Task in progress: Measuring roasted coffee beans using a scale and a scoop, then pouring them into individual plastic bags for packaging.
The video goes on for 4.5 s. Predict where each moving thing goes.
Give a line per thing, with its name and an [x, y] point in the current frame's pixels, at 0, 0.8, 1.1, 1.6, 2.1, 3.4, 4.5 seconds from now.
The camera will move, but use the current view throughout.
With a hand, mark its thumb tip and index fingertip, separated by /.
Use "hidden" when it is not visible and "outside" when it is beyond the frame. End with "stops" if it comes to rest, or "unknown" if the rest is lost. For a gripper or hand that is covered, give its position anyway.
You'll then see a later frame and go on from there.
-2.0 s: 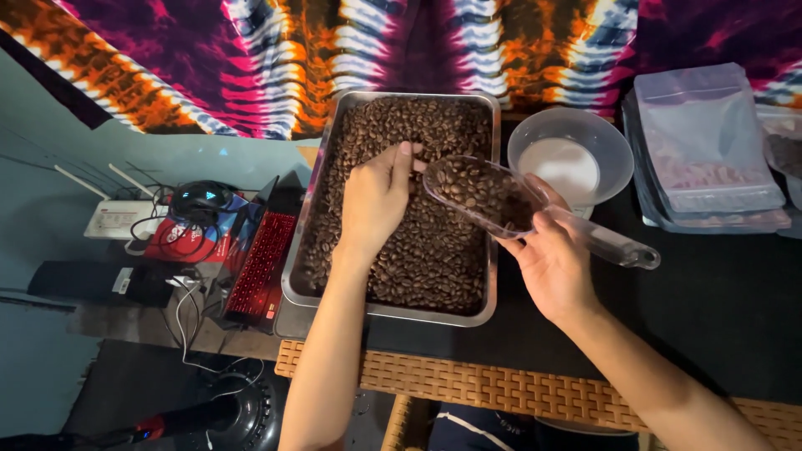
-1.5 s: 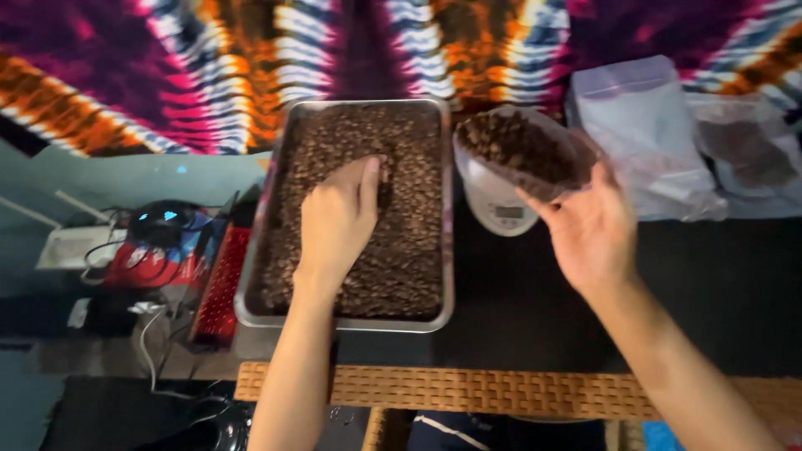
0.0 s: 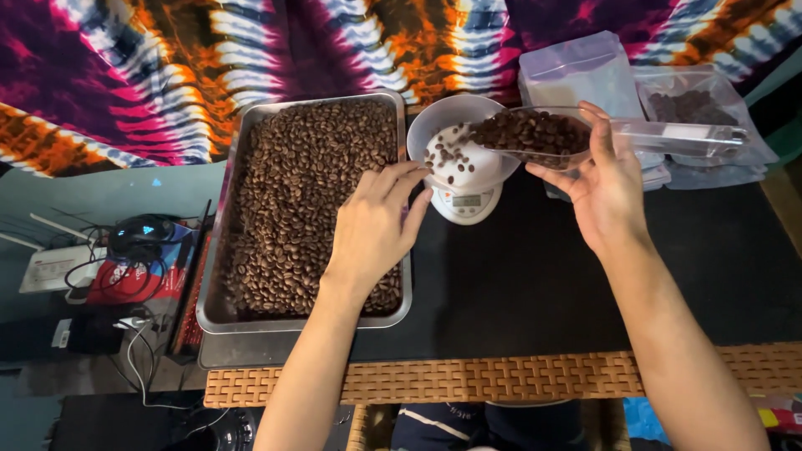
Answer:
clear plastic scoop: [579, 137] [597, 130] [596, 131] [595, 131] [594, 133] [596, 133] [589, 137]
right hand: [605, 120]/[581, 108] [620, 116]/[598, 98] [616, 117]/[598, 100] [616, 118]/[595, 102] [614, 118]/[594, 101] [613, 118]/[594, 104] [605, 123]/[587, 105]

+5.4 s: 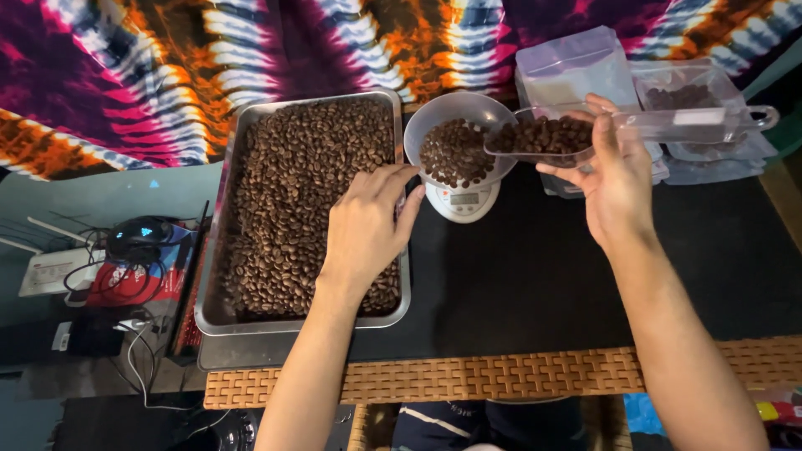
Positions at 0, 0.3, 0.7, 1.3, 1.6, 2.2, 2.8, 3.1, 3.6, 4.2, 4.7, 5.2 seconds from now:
clear plastic scoop: [589, 132] [590, 131] [586, 133] [573, 136] [580, 134] [591, 129] [576, 136] [577, 136] [583, 135] [580, 139] [555, 140] [391, 235]
left hand: [422, 191]/[416, 169] [422, 191]/[416, 168] [422, 191]/[418, 169] [421, 192]/[416, 168] [421, 192]/[415, 169] [421, 192]/[415, 170] [420, 192]/[415, 169] [421, 191]/[415, 169] [420, 191]/[415, 170] [421, 192]/[416, 171] [426, 190]/[414, 162] [336, 150]/[367, 146]
right hand: [603, 118]/[586, 100] [602, 118]/[586, 98] [594, 124]/[581, 100] [598, 124]/[574, 109] [631, 118]/[587, 105] [617, 120]/[598, 95] [594, 127]/[582, 101] [625, 121]/[585, 110] [616, 117]/[587, 102] [597, 125]/[575, 101] [602, 140]/[572, 111] [394, 331]/[415, 219]

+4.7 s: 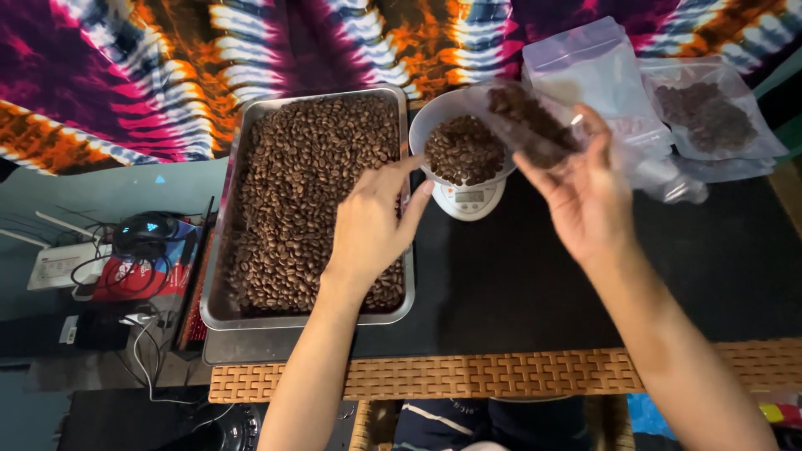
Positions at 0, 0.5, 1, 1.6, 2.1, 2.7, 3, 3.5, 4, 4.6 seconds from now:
clear plastic scoop: [561, 138] [396, 232] [374, 228] [359, 234] stops
clear and silver zip pouch: [594, 88] [594, 88] [594, 88] [594, 88] [594, 88] [594, 88] [594, 88] [638, 139] [596, 303] [519, 298]
left hand: [432, 187]/[420, 159] [342, 147]/[373, 142] [343, 167]/[341, 157] [354, 154]/[348, 141] [339, 149]/[337, 139] [322, 144]/[323, 137] [339, 153]/[339, 140] [394, 172]/[397, 156] [488, 256]/[520, 251] [476, 248]/[489, 265]
right hand: [609, 137]/[580, 108] [398, 328]/[420, 216] [391, 336]/[387, 250] [459, 173]/[453, 149] [439, 132]/[431, 120] [384, 161]/[374, 152] [548, 164]/[559, 110] [579, 221]/[572, 201] [550, 345]/[537, 327] [511, 347]/[516, 317]

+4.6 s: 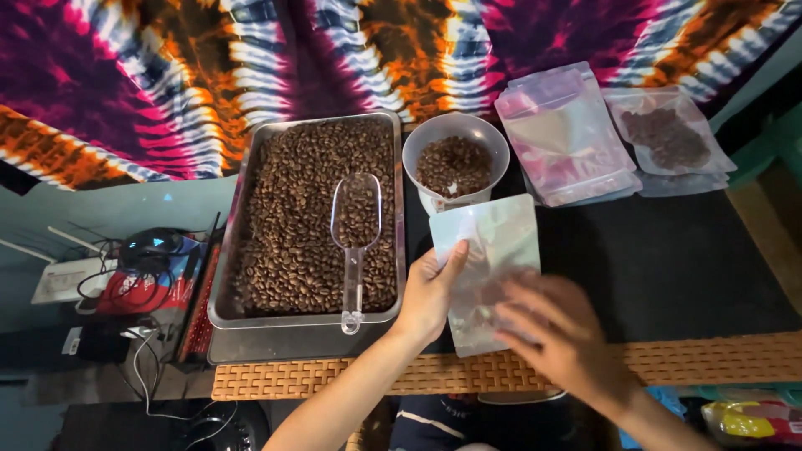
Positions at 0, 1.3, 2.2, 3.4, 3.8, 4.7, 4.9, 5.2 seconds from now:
clear and silver zip pouch: [491, 273] [475, 267] [518, 275] [516, 344] [499, 330] [500, 328] [490, 324] [499, 311]
left hand: [462, 246]/[474, 262] [428, 229]/[441, 231] [458, 265]/[458, 234] [502, 277]/[496, 260] [493, 270]/[491, 258] [499, 274]/[483, 296] [494, 268]/[487, 287] [501, 263]/[495, 261]
right hand: [495, 337]/[498, 307] [537, 304]/[535, 275] [571, 269]/[568, 260] [500, 275]/[502, 272] [494, 263]/[497, 261] [505, 271]/[501, 269] [490, 271]/[502, 269] [496, 269]/[507, 269]

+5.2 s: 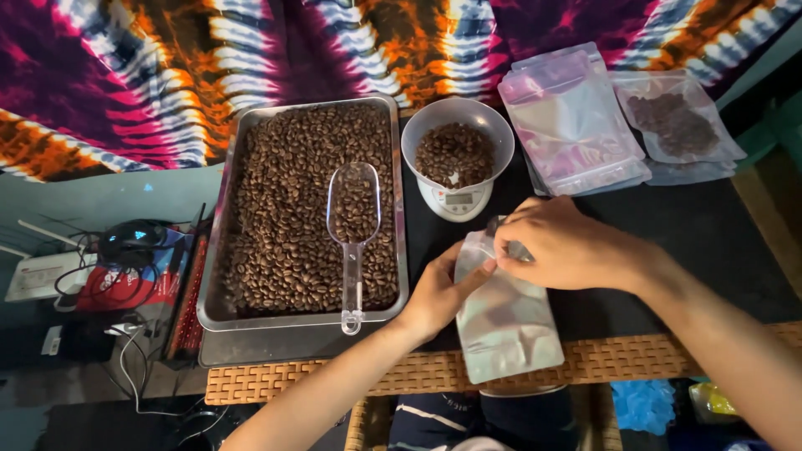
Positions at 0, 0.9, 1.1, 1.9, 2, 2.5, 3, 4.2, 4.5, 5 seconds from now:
translucent plastic bowl: [457, 145] [457, 145] [457, 145] [457, 145] [457, 145] [457, 145] [461, 138] [492, 165] stops
clear and silver zip pouch: [505, 308] [494, 325] [491, 320] [492, 333] [493, 333] [491, 307] stops
left hand: [507, 258]/[500, 255] [508, 280]/[508, 273] [472, 234]/[495, 249] [472, 255]/[536, 269] [484, 279]/[536, 287] [498, 251]/[514, 267] [494, 255]/[495, 261] [498, 257]/[496, 254] stops
right hand: [501, 264]/[512, 264] [471, 266]/[476, 261] [479, 222]/[481, 256] [503, 284]/[473, 272] [495, 277]/[470, 268] [483, 165]/[513, 161] [498, 172]/[524, 136] [537, 195]/[572, 137] [544, 202]/[578, 151] [538, 196]/[576, 145]

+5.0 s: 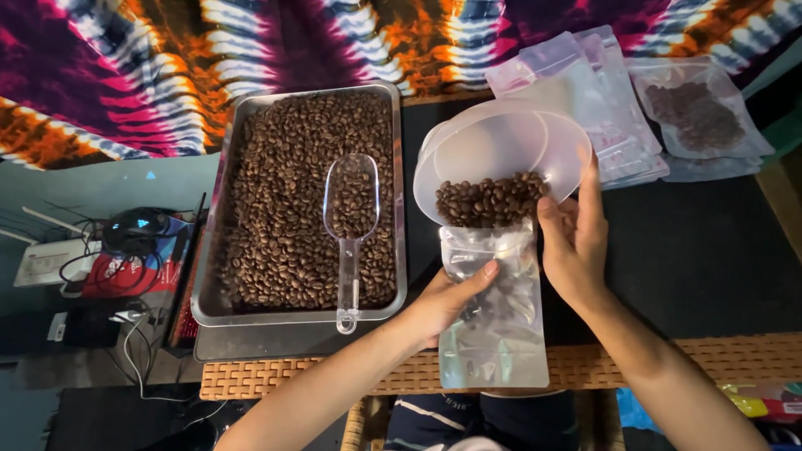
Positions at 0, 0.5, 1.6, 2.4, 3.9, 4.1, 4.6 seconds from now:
translucent plastic bowl: [501, 164] [500, 165] [511, 169] [524, 185] [457, 140] stops
left hand: [502, 254]/[501, 253] [501, 253]/[501, 255] [496, 252]/[500, 253] [495, 251]/[501, 250] [493, 265]/[490, 259] stops
right hand: [548, 194]/[590, 140] [544, 203]/[588, 152] [556, 201]/[602, 153] [558, 206]/[613, 163] [478, 164]/[501, 147] [476, 162]/[514, 138] [477, 166]/[492, 138]

